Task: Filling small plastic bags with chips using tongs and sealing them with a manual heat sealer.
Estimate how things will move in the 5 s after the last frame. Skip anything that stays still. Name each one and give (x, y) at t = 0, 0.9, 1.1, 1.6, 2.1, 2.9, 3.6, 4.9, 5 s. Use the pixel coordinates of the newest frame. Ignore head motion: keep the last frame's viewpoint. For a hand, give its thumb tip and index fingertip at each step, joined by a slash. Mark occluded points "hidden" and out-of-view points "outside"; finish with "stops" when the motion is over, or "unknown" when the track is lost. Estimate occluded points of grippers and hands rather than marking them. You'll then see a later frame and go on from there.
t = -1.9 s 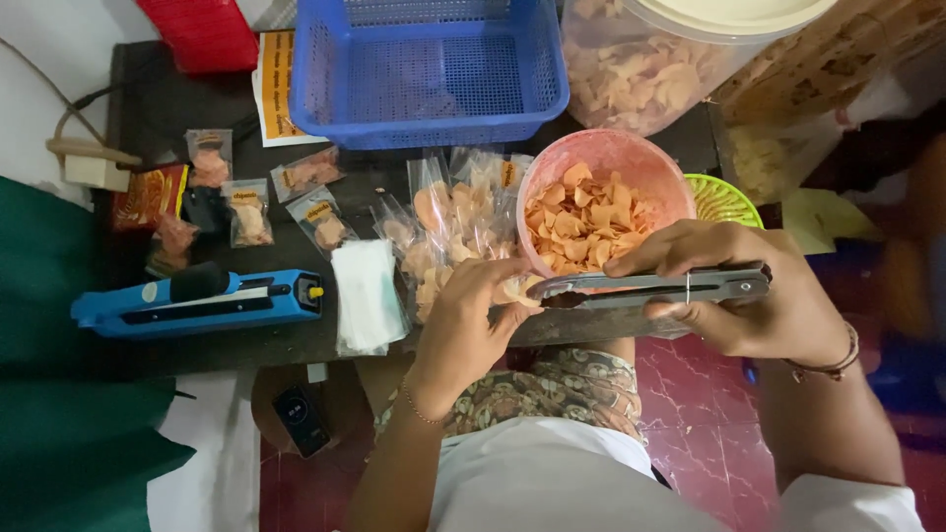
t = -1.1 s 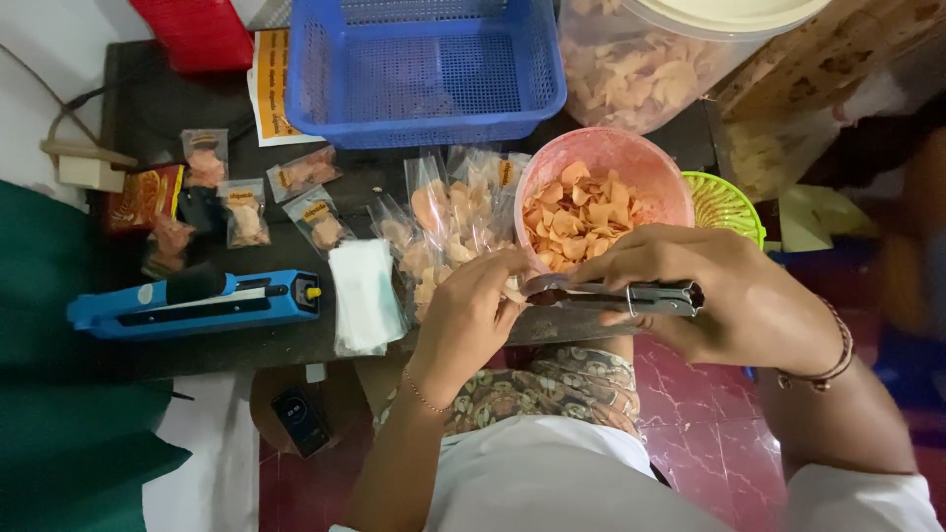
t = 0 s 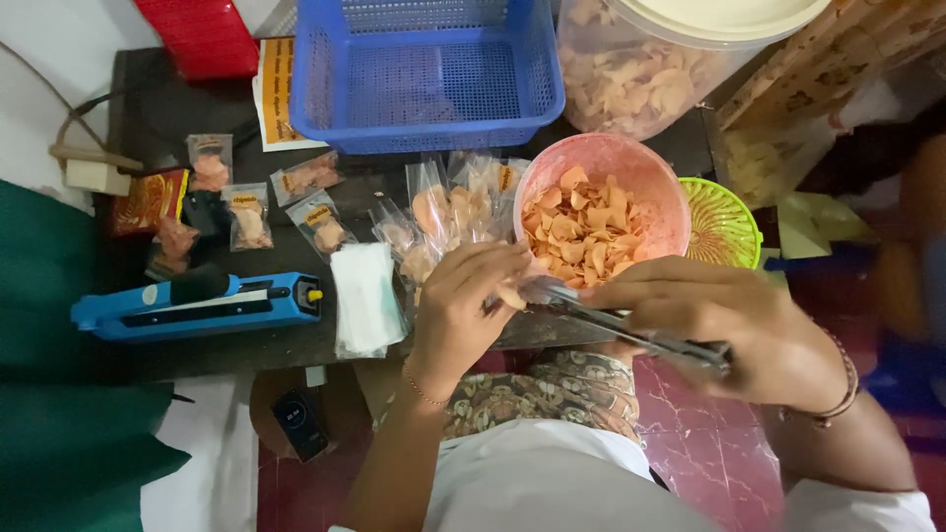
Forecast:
metal tongs: (628, 328) (625, 303) (630, 304) (643, 285) (670, 210) (624, 191) (621, 192) (607, 236) (611, 217)
small clear plastic bag for chips: (510, 297) (514, 301) (514, 300) (511, 297) (451, 296) (453, 303) (458, 295) (462, 318) (461, 317)
left hand: (533, 288)/(526, 258) (552, 325)/(543, 271) (546, 320)/(534, 271) (543, 312)/(543, 266) (492, 302)/(465, 269) (483, 309)/(449, 286) (465, 300)/(464, 271) (461, 322)/(457, 285) (482, 327)/(451, 289)
right hand: (633, 340)/(633, 336) (644, 309)/(626, 303) (647, 307)/(627, 304) (640, 309)/(654, 273) (665, 227)/(688, 183) (619, 197)/(628, 177) (611, 208)/(638, 175) (620, 251)/(617, 223) (638, 221)/(640, 205)

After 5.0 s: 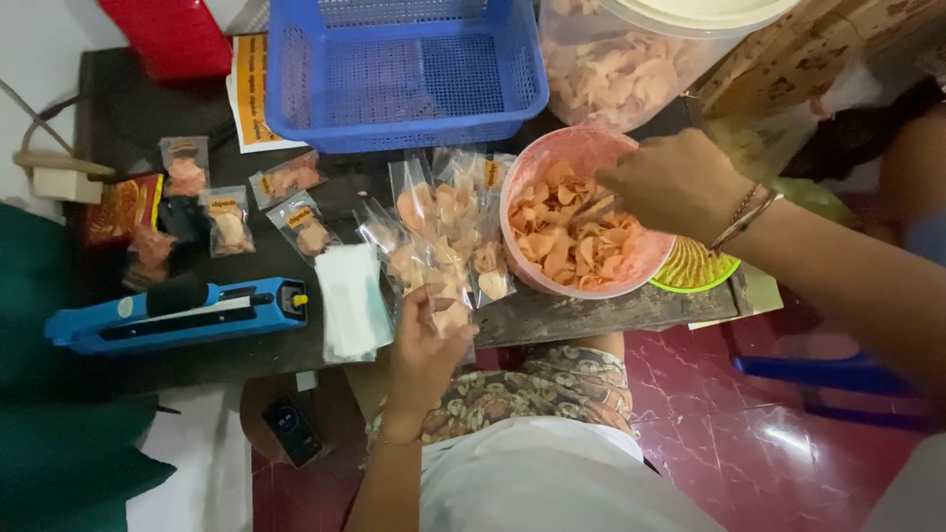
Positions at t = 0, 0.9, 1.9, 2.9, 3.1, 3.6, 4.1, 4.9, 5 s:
metal tongs: (597, 208) (579, 244) (561, 229) (627, 234) (616, 234) stops
small clear plastic bag for chips: (449, 315) (433, 318) (458, 310) (485, 285) (486, 283) (494, 276) (491, 276) (495, 283) (496, 284)
left hand: (471, 325)/(439, 287) (474, 320)/(427, 289) (460, 317)/(454, 279) (512, 292)/(481, 261) (514, 291)/(482, 261) (521, 279)/(488, 251) (523, 280)/(494, 251) (525, 293)/(501, 259) (528, 292)/(502, 260)
right hand: (624, 212)/(626, 195) (592, 240)/(590, 225) (583, 219)/(587, 226) (661, 212)/(654, 221) (672, 193)/(652, 226) (686, 211)/(636, 236) (696, 208)/(653, 229) (684, 175)/(674, 212) (685, 177)/(665, 218)

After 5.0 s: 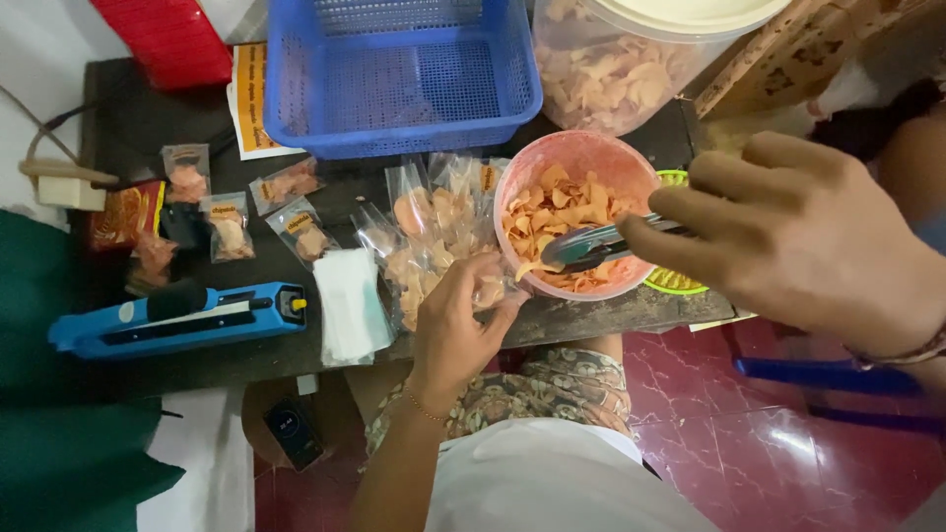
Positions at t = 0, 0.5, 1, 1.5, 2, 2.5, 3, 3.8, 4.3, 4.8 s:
metal tongs: (606, 244) (594, 251) (589, 262) (569, 265) (605, 251) (560, 268) (542, 279) (645, 197) (614, 218) (655, 176)
small clear plastic bag for chips: (492, 288) (491, 286) (491, 289) (500, 288) (495, 286) (507, 293) (512, 295) (431, 318) (422, 322) (448, 316)
curved yellow chip: (532, 267) (522, 267) (511, 282) (512, 284) (517, 268) (510, 297) hidden hidden hidden hidden
left hand: (524, 296)/(498, 264) (520, 289)/(492, 264) (521, 289)/(490, 262) (517, 288)/(502, 259) (524, 293)/(502, 262) (525, 297)/(510, 261) (544, 300)/(529, 262) (463, 316)/(443, 293) (442, 316)/(413, 292) (477, 313)/(449, 279)
right hand: (675, 182)/(656, 223) (668, 207)/(649, 243) (659, 221)/(624, 246) (613, 229)/(628, 260) (677, 190)/(651, 223) (612, 216)/(624, 260) (580, 242)/(600, 270) (654, 222)/(654, 179) (639, 224)/(647, 210) (676, 178)/(676, 158)

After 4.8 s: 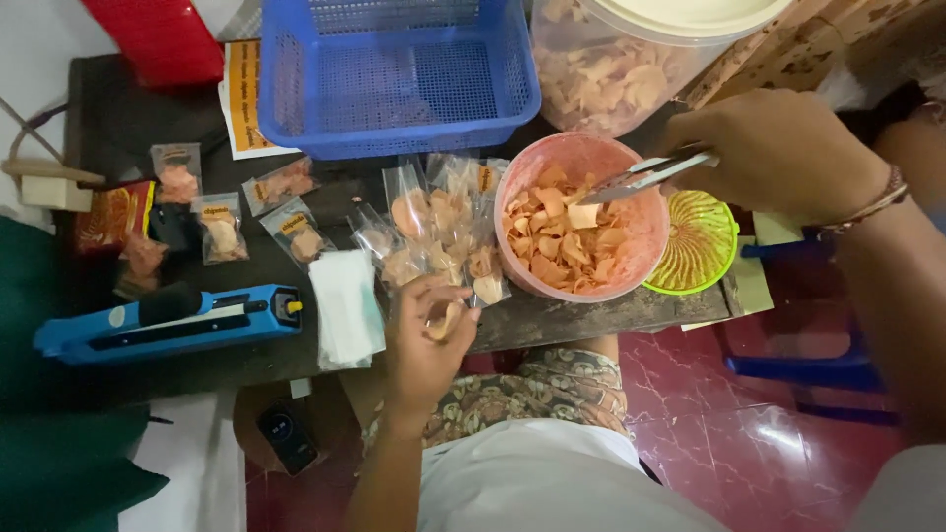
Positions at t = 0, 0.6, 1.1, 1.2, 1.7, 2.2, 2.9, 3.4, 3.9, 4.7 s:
metal tongs: (650, 176) (626, 228) (606, 243) (601, 248) (591, 273) (609, 262) (603, 252) (561, 269) (537, 275) (575, 257)
small clear plastic bag for chips: (445, 316) (483, 291) (486, 292) (485, 292) (478, 289) (485, 292) (492, 292) (497, 292) (518, 299) (502, 290)
pale orange chips: (582, 214) (520, 270) (503, 247) (500, 247) (500, 273) (510, 285) (516, 287) (505, 292) (518, 302) (501, 292)
left hand: (474, 313)/(446, 279) (519, 295)/(486, 260) (527, 294)/(484, 260) (527, 292)/(483, 260) (516, 295)/(479, 262) (511, 298)/(480, 267) (521, 300)/(491, 268) (527, 298)/(498, 262) (559, 314)/(520, 266) (537, 295)/(505, 265)
right hand: (671, 178)/(671, 158) (659, 244)/(655, 199) (627, 249)/(637, 226) (620, 255)/(633, 231) (626, 270)/(640, 264) (645, 260)/(642, 233) (665, 219)/(637, 224) (646, 229)/(654, 273) (610, 232)/(624, 281) (645, 203)/(658, 249)

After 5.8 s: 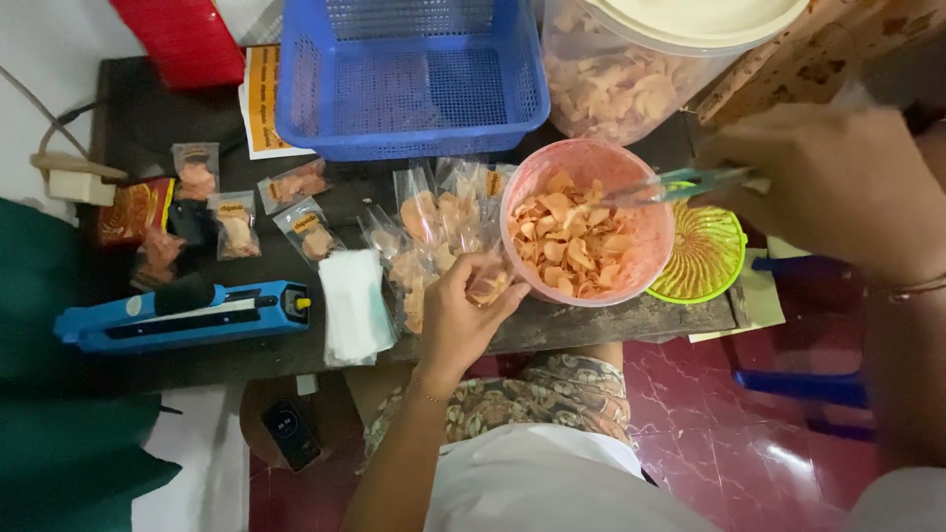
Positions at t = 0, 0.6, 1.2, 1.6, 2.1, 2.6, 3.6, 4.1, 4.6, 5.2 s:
metal tongs: (680, 186) (614, 238) (566, 263) (576, 248) (561, 256) (556, 257) (663, 247) (660, 269) (645, 253) (647, 255)
small clear plastic bag for chips: (488, 282) (497, 285) (511, 288) (500, 285) (504, 286) (503, 287) (396, 272) (379, 264) (405, 276) (406, 268)
left hand: (526, 290)/(501, 266) (538, 294)/(505, 270) (552, 308)/(517, 274) (538, 295)/(512, 267) (542, 291)/(515, 270) (544, 295)/(516, 264) (389, 241)/(393, 244) (362, 256)/(363, 240) (404, 268)/(406, 260) (434, 280)/(383, 256)
right hand: (704, 188)/(720, 165) (629, 229)/(642, 218) (629, 216)/(645, 263) (659, 197)/(663, 251) (613, 218)/(630, 254) (626, 220)/(630, 265) (673, 274)/(686, 231) (675, 292)/(692, 257) (671, 261)/(701, 220) (611, 374)/(596, 398)

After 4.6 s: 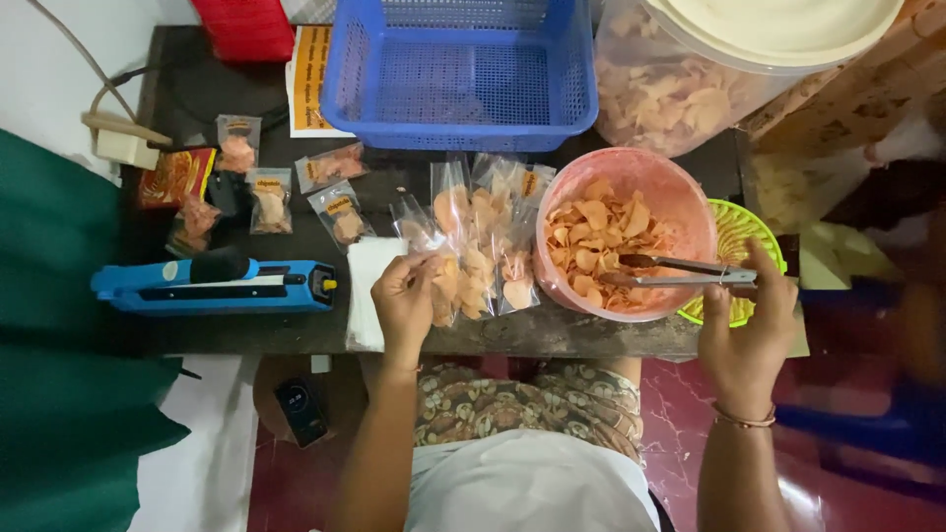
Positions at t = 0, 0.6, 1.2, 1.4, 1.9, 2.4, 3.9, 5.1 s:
stack of empty plastic bags: (367, 293) (367, 293) (367, 293) (367, 293) (367, 293) (367, 293) (382, 290) (369, 218)
small labeled chip packet: (341, 216) (341, 216) (341, 216) (341, 216) (341, 216) (341, 216) (341, 216) (302, 183)
left hand: (435, 261)/(437, 254) (464, 276)/(415, 247) (467, 289)/(430, 280) (443, 279)/(426, 267) (372, 330)/(352, 295) (156, 344)/(128, 329) (390, 347)/(384, 314) (388, 269)/(377, 240)
right hand: (714, 284)/(751, 245) (635, 392)/(616, 414) (637, 423)/(644, 407) (598, 455)/(631, 399) (553, 444)/(563, 382) (472, 443)/(446, 393) (447, 443)/(439, 427) (463, 441)/(450, 421)

